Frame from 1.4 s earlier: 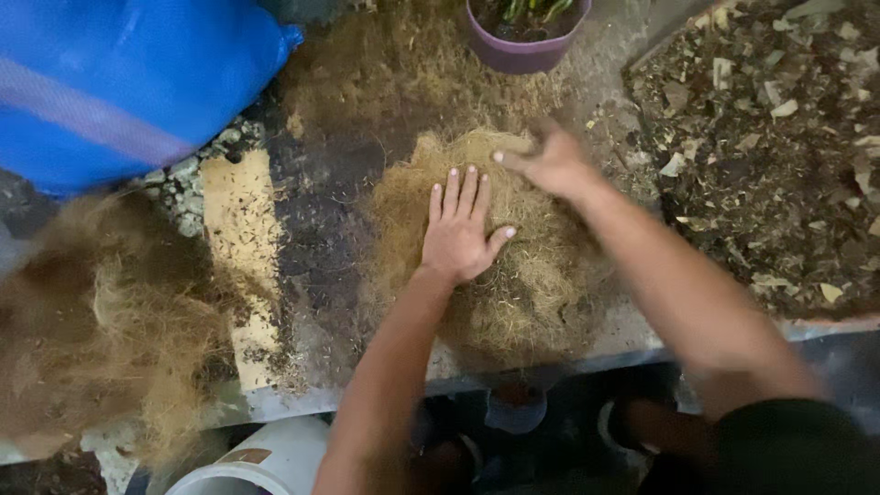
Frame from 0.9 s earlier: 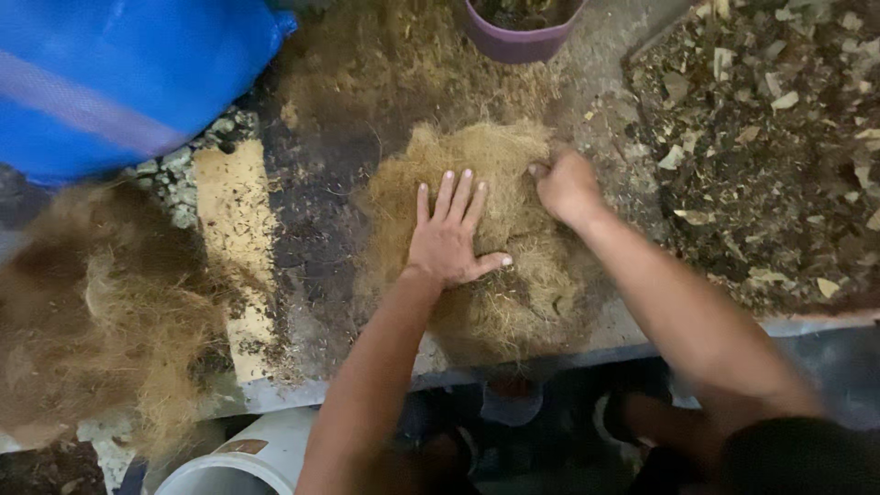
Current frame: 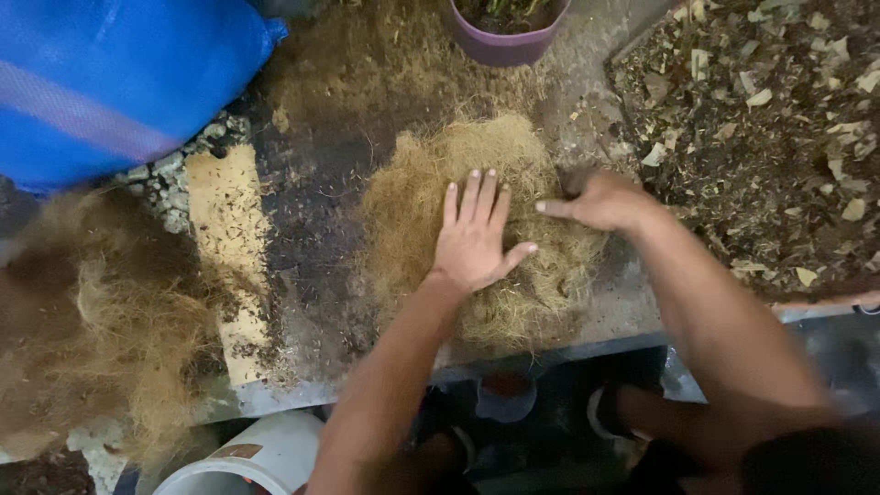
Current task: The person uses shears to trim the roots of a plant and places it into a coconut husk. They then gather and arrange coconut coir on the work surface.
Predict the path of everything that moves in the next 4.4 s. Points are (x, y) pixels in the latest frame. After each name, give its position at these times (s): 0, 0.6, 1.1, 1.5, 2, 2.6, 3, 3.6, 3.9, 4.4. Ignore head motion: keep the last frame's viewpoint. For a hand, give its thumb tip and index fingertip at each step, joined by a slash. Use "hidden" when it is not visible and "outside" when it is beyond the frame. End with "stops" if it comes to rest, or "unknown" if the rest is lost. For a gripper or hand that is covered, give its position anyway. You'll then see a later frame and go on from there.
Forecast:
flattened mat of coconut coir: (481, 227) (463, 228) (479, 217) (478, 219) (472, 230) (473, 234) (474, 232) (465, 234) (469, 237) (473, 236)
left hand: (536, 245)/(501, 181) (419, 193)/(422, 165) (441, 257)/(437, 209) (429, 224)/(414, 180) (442, 266)/(425, 196) (443, 300)/(429, 235) (455, 310)/(446, 244) (483, 261)/(458, 197) (484, 276)/(470, 207) (489, 258)/(469, 189)
right hand: (541, 206)/(572, 193) (514, 227)/(525, 212) (459, 307)/(447, 261) (453, 291)/(451, 238) (453, 258)/(463, 195) (477, 295)/(476, 220) (485, 315)/(472, 243) (437, 120)/(448, 78) (427, 163)/(433, 151) (438, 114)/(445, 105)

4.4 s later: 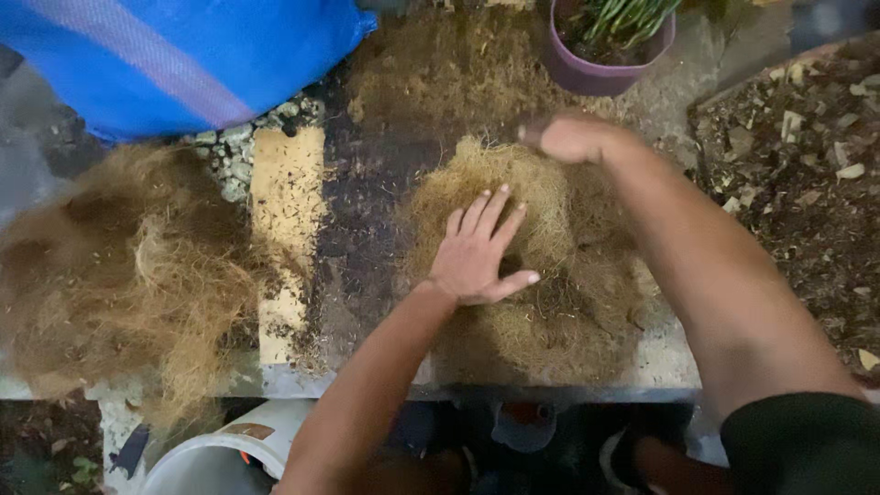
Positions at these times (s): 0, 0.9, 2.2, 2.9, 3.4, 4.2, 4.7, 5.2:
left hand: (537, 284)/(527, 211) (549, 286)/(541, 210) (570, 273)/(562, 201) (487, 253)/(478, 194) (501, 297)/(493, 219) (527, 329)/(521, 240) (565, 348)/(561, 259) (600, 307)/(576, 228)
right hand: (511, 133)/(516, 125) (533, 132)/(540, 113) (576, 182)/(592, 172) (510, 231)/(526, 182) (504, 259)/(523, 183) (664, 233)/(705, 211) (642, 276)/(647, 271) (646, 230)/(665, 222)

